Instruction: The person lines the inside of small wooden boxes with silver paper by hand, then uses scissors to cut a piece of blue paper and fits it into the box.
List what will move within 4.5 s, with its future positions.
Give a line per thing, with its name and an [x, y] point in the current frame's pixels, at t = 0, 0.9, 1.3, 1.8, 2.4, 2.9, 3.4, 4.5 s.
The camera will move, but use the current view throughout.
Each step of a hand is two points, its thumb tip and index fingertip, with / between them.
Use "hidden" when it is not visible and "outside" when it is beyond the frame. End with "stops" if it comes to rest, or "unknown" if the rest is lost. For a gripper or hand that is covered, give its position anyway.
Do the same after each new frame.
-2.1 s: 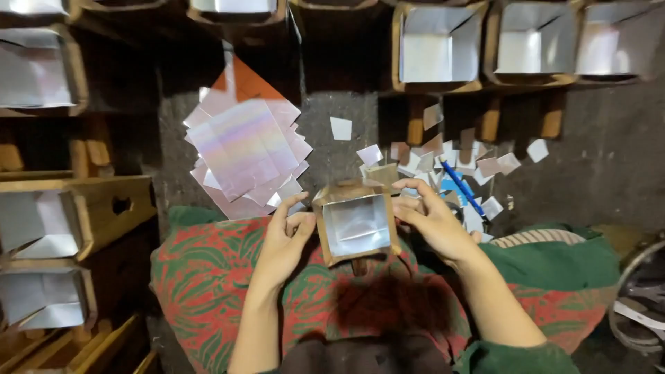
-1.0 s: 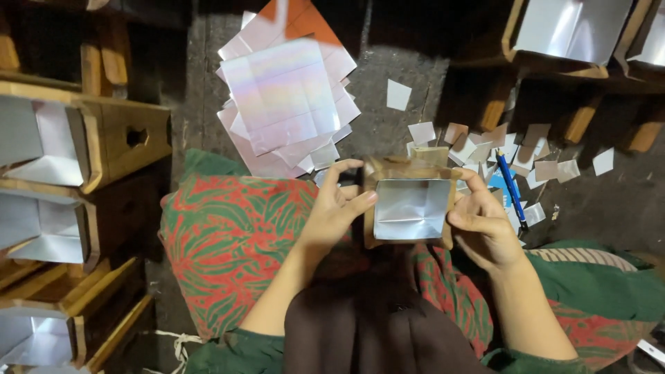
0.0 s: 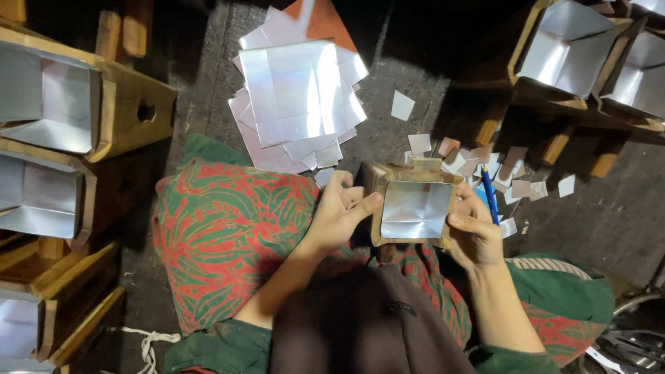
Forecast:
small wooden box: [409, 206] [417, 199] [416, 200] [416, 190] [422, 182] stops
folded silver and blue paper liner: [416, 210] [419, 202] [420, 204] [421, 190] [434, 236] [402, 297] [394, 290] outside
black-handled scissors: [487, 205] [487, 205] [487, 205] [487, 205] [487, 205] [487, 205] [487, 205] [510, 200]
left hand: [375, 196]/[357, 183] [374, 187]/[378, 157] [372, 191]/[375, 164] [373, 188]/[376, 158] [370, 201]/[356, 165] [365, 319]/[409, 241] [348, 325]/[388, 259] outside/[409, 281]
right hand: [449, 219]/[452, 187] [443, 202]/[450, 208] [454, 203]/[478, 193] [384, 204]/[394, 208] [464, 286]/[456, 279] [514, 233]/[526, 231] [423, 166]/[439, 146] [471, 167]/[481, 147]

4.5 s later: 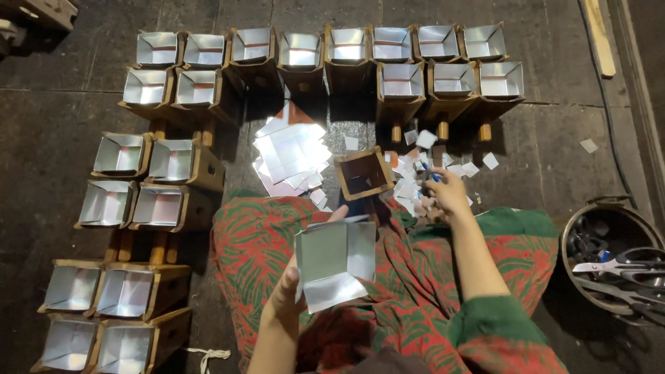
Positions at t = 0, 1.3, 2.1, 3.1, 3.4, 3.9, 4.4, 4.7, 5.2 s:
folded silver and blue paper liner: [335, 264] [359, 243] [352, 252] [349, 257] [345, 264] [343, 262] [335, 261] stops
black-handled scissors: [428, 179] [432, 244] [415, 291] [415, 289] [417, 292] [414, 292] [419, 291] [422, 298] [418, 287]
left hand: [292, 267]/[344, 213] [370, 251]/[357, 235] [368, 251]/[363, 239] [368, 263]/[370, 248] [365, 271]/[370, 261] [364, 265]/[366, 261] [357, 266]/[347, 249] [350, 274]/[345, 255] [356, 262]/[350, 250]
right hand: [425, 186]/[428, 172] [393, 260]/[405, 249] [407, 328]/[391, 295] [402, 324]/[390, 292] [405, 329]/[395, 289] [408, 328]/[393, 311] [419, 336]/[393, 307] [410, 338]/[393, 306] [414, 320]/[389, 305]

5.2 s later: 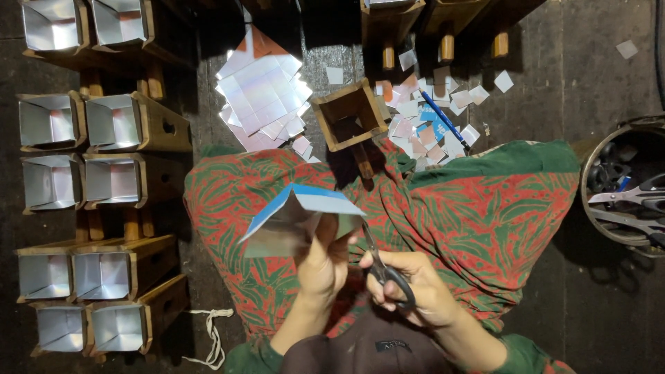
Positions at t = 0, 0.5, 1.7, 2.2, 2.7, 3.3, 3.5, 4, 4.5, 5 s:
folded silver and blue paper liner: [301, 219] [287, 208] [343, 174] [327, 184] [319, 189] [330, 186] [328, 186] [327, 187] [333, 186] [334, 187]
black-handled scissors: [379, 266] [417, 201] [401, 256] [383, 257] [390, 252] [379, 255] [379, 253] [381, 254] [384, 262] [380, 258]
left hand: [328, 221]/[322, 208] [315, 209]/[308, 202] [325, 217]/[294, 206] [333, 248]/[301, 215] [347, 206]/[337, 194] [354, 207]/[351, 216] [353, 207]/[349, 212] [353, 210]/[347, 214] [352, 213]/[346, 211] [351, 221]/[341, 223]
right hand: [385, 287]/[362, 268] [410, 220]/[396, 196] [393, 276]/[381, 240] [376, 274]/[370, 238] [383, 279]/[377, 244] [373, 277]/[368, 246] [373, 276]/[366, 244] [378, 277]/[374, 241] [377, 287]/[371, 245] [376, 286]/[381, 248]

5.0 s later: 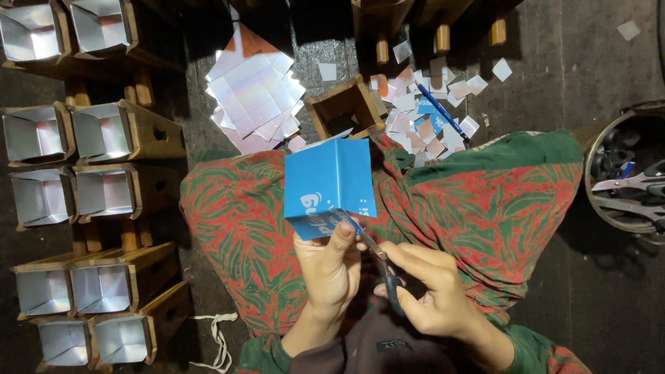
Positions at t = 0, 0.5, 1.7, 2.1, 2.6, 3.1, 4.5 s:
folded silver and blue paper liner: [329, 187] [326, 186] [336, 187] [338, 188] [328, 180] [365, 179] [360, 172]
black-handled scissors: [379, 257] [382, 260] [380, 261] [382, 263] [392, 261] [409, 143] hidden
left hand: [348, 222]/[339, 223] [349, 222]/[342, 224] [357, 222]/[350, 229] [358, 225]/[351, 231] [341, 213]/[330, 207] [339, 180]/[339, 200] [324, 180]/[320, 168]
right hand: [377, 285]/[380, 247] [387, 283]/[376, 253] [374, 291]/[376, 244] [383, 282]/[380, 247] [404, 278]/[381, 254] [420, 143]/[424, 143] [391, 159]/[390, 161]

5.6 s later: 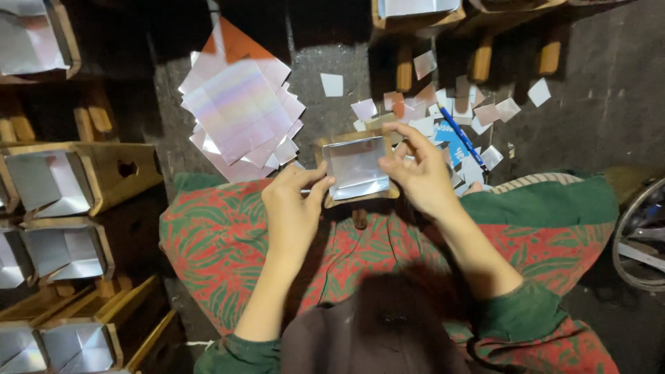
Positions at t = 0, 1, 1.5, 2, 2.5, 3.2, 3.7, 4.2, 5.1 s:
small wooden box: [356, 166] [346, 171] [339, 178] [343, 201] [340, 222] [340, 206] [338, 193] [339, 185] [333, 183]
folded silver and blue paper liner: [355, 169] [343, 168] [336, 174] [349, 199] [356, 256] [358, 247] [355, 220] [350, 197] [345, 193]
left hand: [332, 178]/[327, 167] [326, 180]/[305, 146] [327, 186]/[301, 146] [316, 213]/[301, 172] [311, 257]/[301, 222] [321, 263]/[303, 215] [325, 240]/[300, 192] [310, 202]/[302, 162] [314, 197]/[298, 159]
right hand: [381, 160]/[388, 123] [341, 180]/[357, 124] [345, 178]/[351, 143] [360, 194]/[384, 144] [401, 263]/[402, 218] [398, 256]/[402, 204] [357, 227]/[386, 167] [378, 174]/[376, 151] [344, 196]/[364, 147]

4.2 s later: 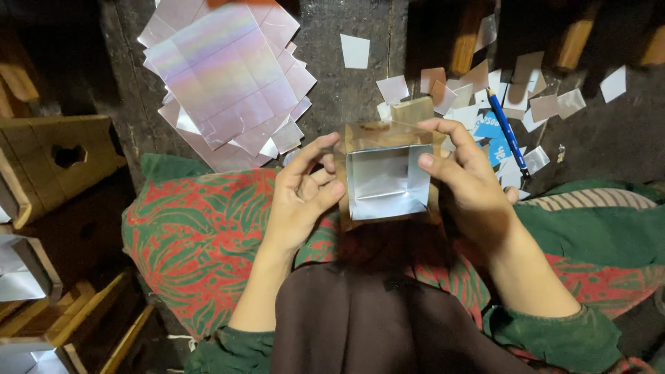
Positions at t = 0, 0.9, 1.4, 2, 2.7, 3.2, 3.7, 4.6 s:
small wooden box: [389, 175] [381, 169] [368, 152] [360, 156] [374, 164] [386, 169] [383, 177] [381, 176]
folded silver and blue paper liner: [389, 183] [382, 176] [368, 154] [359, 156] [373, 172] [390, 178] [389, 187] [385, 182]
left hand: [344, 187]/[334, 137] [346, 180]/[330, 133] [332, 155]/[316, 109] [355, 185]/[327, 110] [348, 197]/[329, 121] [355, 203]/[334, 135] [358, 208]/[341, 144] [357, 202]/[337, 136]
right hand: [423, 159]/[420, 130] [380, 180]/[407, 124] [365, 167]/[394, 103] [362, 173]/[385, 106] [357, 203]/[372, 173] [371, 213]/[379, 215] [380, 216]/[385, 223] [370, 221]/[372, 219]

